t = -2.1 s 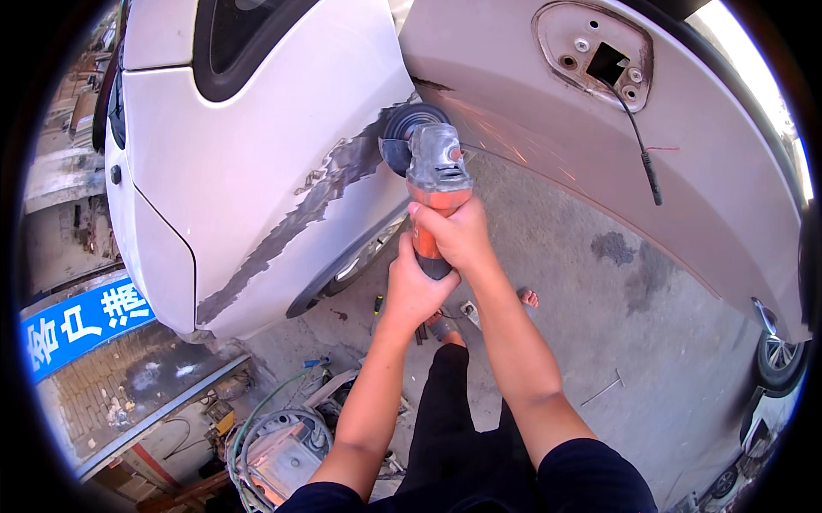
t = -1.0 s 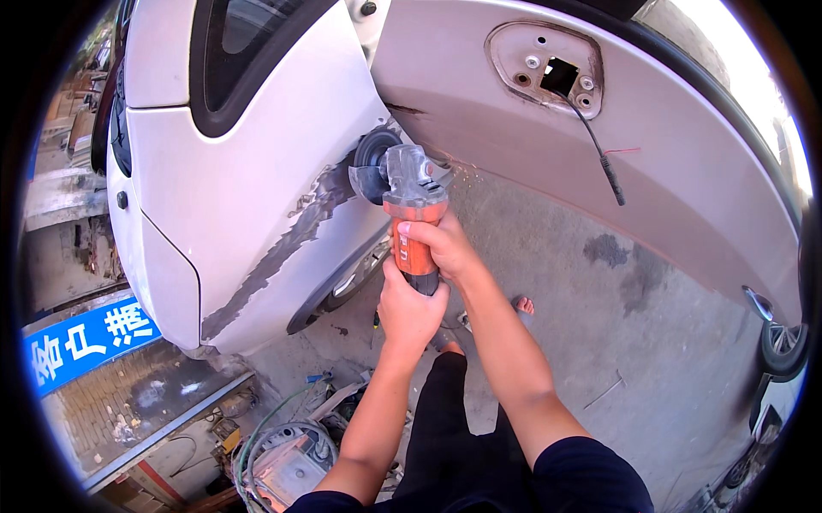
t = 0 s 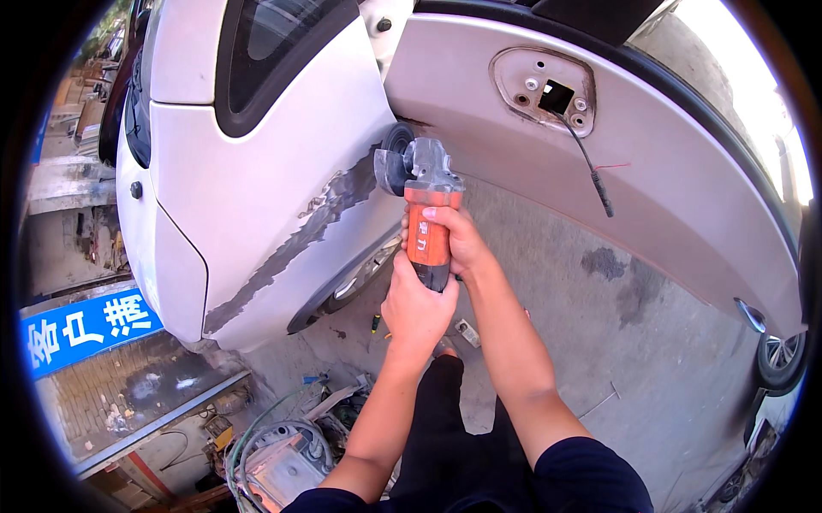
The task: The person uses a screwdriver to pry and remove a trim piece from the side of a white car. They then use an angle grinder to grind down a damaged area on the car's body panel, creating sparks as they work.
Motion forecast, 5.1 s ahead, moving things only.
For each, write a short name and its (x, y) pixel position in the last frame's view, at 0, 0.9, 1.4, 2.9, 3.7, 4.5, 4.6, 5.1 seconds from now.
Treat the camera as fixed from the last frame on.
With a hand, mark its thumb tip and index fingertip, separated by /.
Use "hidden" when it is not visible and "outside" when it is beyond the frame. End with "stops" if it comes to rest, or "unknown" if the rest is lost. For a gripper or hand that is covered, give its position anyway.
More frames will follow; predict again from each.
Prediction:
left hand: (452, 277)/(407, 254) (457, 281)/(410, 257) (473, 269)/(428, 254) (457, 262)/(410, 246) (463, 263)/(417, 248) (460, 274)/(409, 257) stops
right hand: (427, 213)/(406, 200) (416, 224)/(402, 207) (420, 240)/(412, 222) (424, 238)/(409, 214) (422, 239)/(409, 213) (441, 229)/(409, 216) stops

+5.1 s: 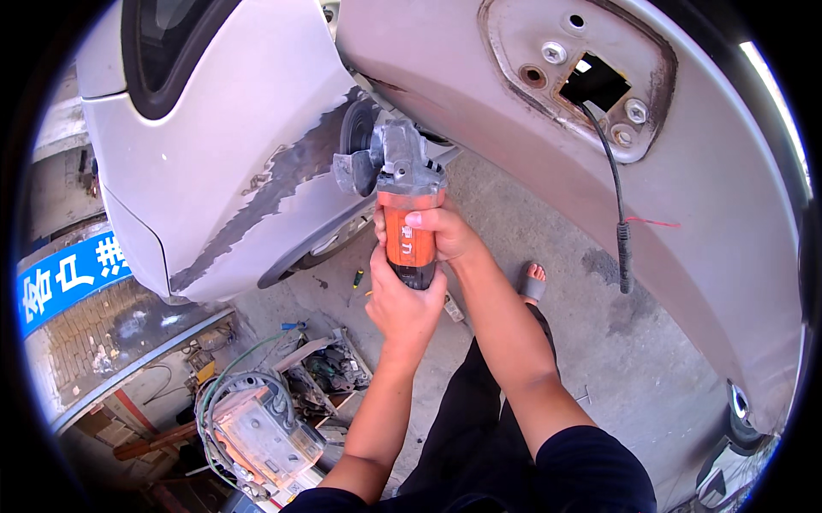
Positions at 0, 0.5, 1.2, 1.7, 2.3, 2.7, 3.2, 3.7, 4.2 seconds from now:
orange and grey angle grinder: (406, 192) (403, 205) (414, 200) (409, 195) (403, 198) (407, 209) (392, 202) (398, 210) (445, 302)
left hand: (439, 267)/(381, 243) (445, 276)/(389, 254) (461, 281)/(420, 243) (435, 282)/(403, 243) (417, 288)/(383, 250) (419, 300)/(390, 267) (422, 285)/(374, 250) (419, 298)/(369, 261) (445, 383)/(444, 353)
right hand: (411, 221)/(379, 200) (405, 234)/(379, 212) (389, 235)/(398, 212) (377, 222)/(388, 196) (378, 217)/(379, 210) (383, 230)/(384, 222) (375, 235)/(369, 202) (391, 229)/(373, 208) (436, 308)/(428, 289)

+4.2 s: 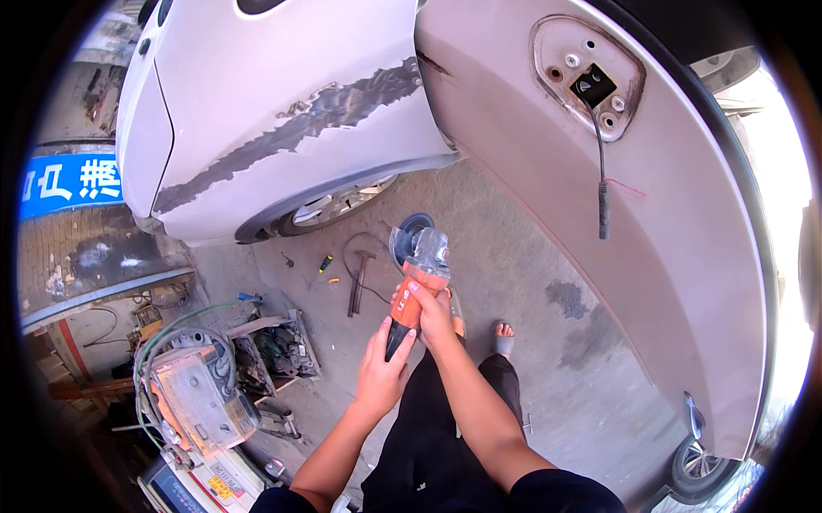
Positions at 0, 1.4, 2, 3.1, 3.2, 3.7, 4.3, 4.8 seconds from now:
orange and grey angle grinder: (420, 278) (410, 168) (467, 303) (214, 256) (214, 254) (210, 248) (207, 248) (220, 241)
left hand: (404, 362)/(410, 325) (389, 243)/(365, 211) (445, 363)/(424, 329) (232, 308)/(224, 287) (230, 305)/(224, 283) (230, 296)/(222, 280) (229, 292)/(218, 279) (239, 289)/(227, 276)
right hand: (410, 282)/(406, 265) (394, 171)/(389, 152) (455, 310)/(457, 283) (199, 274)/(205, 263) (197, 271)/(204, 260) (191, 265)/(199, 256) (192, 265)/(198, 256) (198, 259)/(205, 246)

